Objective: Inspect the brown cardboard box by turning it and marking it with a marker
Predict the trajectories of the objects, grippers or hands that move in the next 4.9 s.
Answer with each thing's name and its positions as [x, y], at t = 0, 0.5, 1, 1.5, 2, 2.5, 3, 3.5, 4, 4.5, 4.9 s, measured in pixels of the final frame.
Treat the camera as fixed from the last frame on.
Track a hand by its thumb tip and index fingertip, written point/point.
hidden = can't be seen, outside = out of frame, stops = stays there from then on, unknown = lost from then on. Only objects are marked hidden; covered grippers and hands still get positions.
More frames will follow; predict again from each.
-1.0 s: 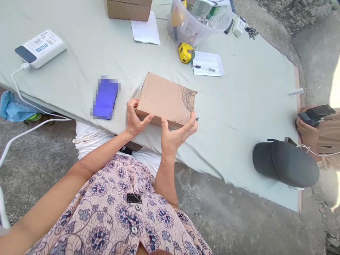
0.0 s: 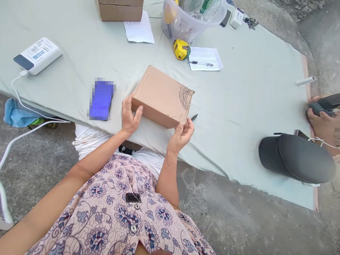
brown cardboard box with black scribbles: [163, 97] [166, 96] [171, 103] [171, 105] [180, 105] [169, 108] [170, 107] [163, 104] [158, 103] [159, 102] [162, 105]
left hand: [141, 108]/[133, 94] [141, 107]/[134, 92] [135, 104]/[136, 102] [142, 93]/[138, 100] [148, 109]/[150, 94] [158, 120]/[140, 91] [163, 121]/[146, 92] [148, 115]/[131, 89] [136, 116]/[130, 110] [134, 114]/[130, 102] [132, 114]/[126, 104]
right hand: [181, 124]/[187, 118] [167, 128]/[179, 120] [176, 135]/[190, 128] [178, 134]/[187, 129] [189, 133]/[196, 128] [178, 127]/[205, 121] [165, 119]/[204, 114] [188, 129]/[196, 121] [167, 128]/[175, 122] [168, 130]/[179, 123] [172, 134]/[185, 128]

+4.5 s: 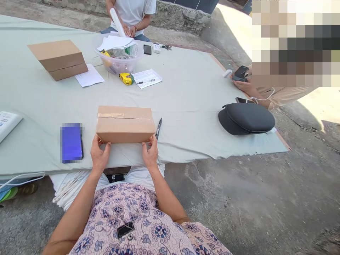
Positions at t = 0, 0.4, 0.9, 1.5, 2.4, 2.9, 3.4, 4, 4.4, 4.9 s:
left hand: [109, 143]/[101, 134] [104, 144]/[97, 137] [109, 146]/[100, 134] [111, 142]/[93, 128] [122, 140]/[108, 128] [117, 141]/[108, 129] [114, 142]/[106, 132] [111, 143]/[103, 133] stops
right hand: [144, 143]/[150, 133] [147, 146]/[155, 136] [145, 147]/[153, 135] [143, 144]/[157, 132] [136, 138]/[149, 125] [154, 136]/[157, 128] [152, 140]/[150, 136] [150, 142]/[148, 139] [147, 144]/[147, 140] [146, 144]/[147, 139]

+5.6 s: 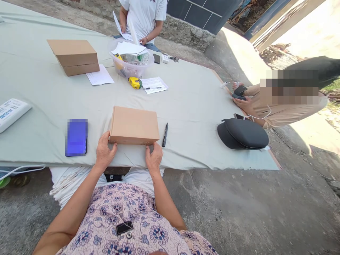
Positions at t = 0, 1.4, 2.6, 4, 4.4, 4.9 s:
brown cardboard box with black scribbles: [134, 125] [137, 114] [136, 115] [134, 116] [134, 115] [131, 118]
left hand: [114, 144]/[110, 130] [134, 123]/[112, 110] [125, 125]/[109, 113] [112, 133]/[112, 130] [120, 132]/[109, 125] [127, 134]/[102, 120]
right hand: [148, 147]/[149, 143] [142, 125]/[165, 118] [157, 127]/[158, 118] [150, 134]/[151, 126] [143, 132]/[156, 125] [133, 133]/[153, 126]

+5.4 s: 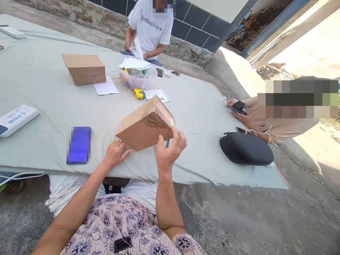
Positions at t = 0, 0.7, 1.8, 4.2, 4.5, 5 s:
brown cardboard box with black scribbles: [146, 124] [137, 123] [137, 125] [140, 123] stops
smartphone with blue-purple screen: [79, 145] [79, 145] [79, 145] hidden [97, 146] [90, 148]
left hand: [130, 149]/[127, 148] [122, 149]/[121, 149] [127, 132]/[119, 110] unknown
right hand: [160, 136]/[170, 127] [143, 128]/[150, 116] [141, 138]/[147, 128] [156, 146]/[162, 134] [157, 155]/[160, 145] [171, 148]/[164, 143]

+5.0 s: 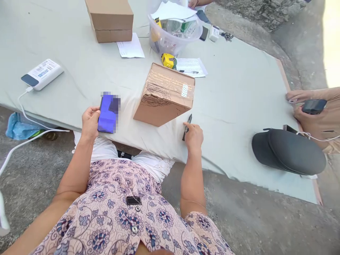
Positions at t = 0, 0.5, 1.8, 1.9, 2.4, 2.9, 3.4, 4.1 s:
smartphone with blue-purple screen: [108, 113] [106, 113] [105, 114] [105, 114] [105, 115] [116, 123] [157, 128] [155, 126]
black marker pen: [187, 127] [210, 137] [167, 144] [180, 137] [184, 123] [193, 122] stops
right hand: [191, 130]/[184, 123] [201, 135]/[206, 131] [168, 136]/[168, 135] [180, 133]/[180, 131] [186, 126]/[184, 119] [171, 136]/[170, 130] [148, 165]/[148, 145] [151, 161]/[148, 143]

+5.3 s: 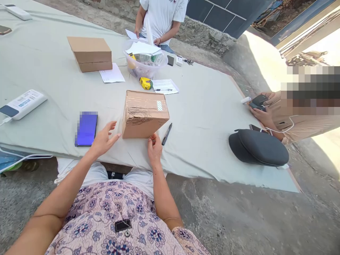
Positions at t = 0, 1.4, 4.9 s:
brown cardboard box with black scribbles: [145, 114] [125, 118] [128, 115]
left hand: [118, 134]/[116, 124] [137, 141]/[139, 139] [141, 146]/[144, 146]
right hand: [150, 140]/[150, 133] [150, 132]/[149, 126] unknown

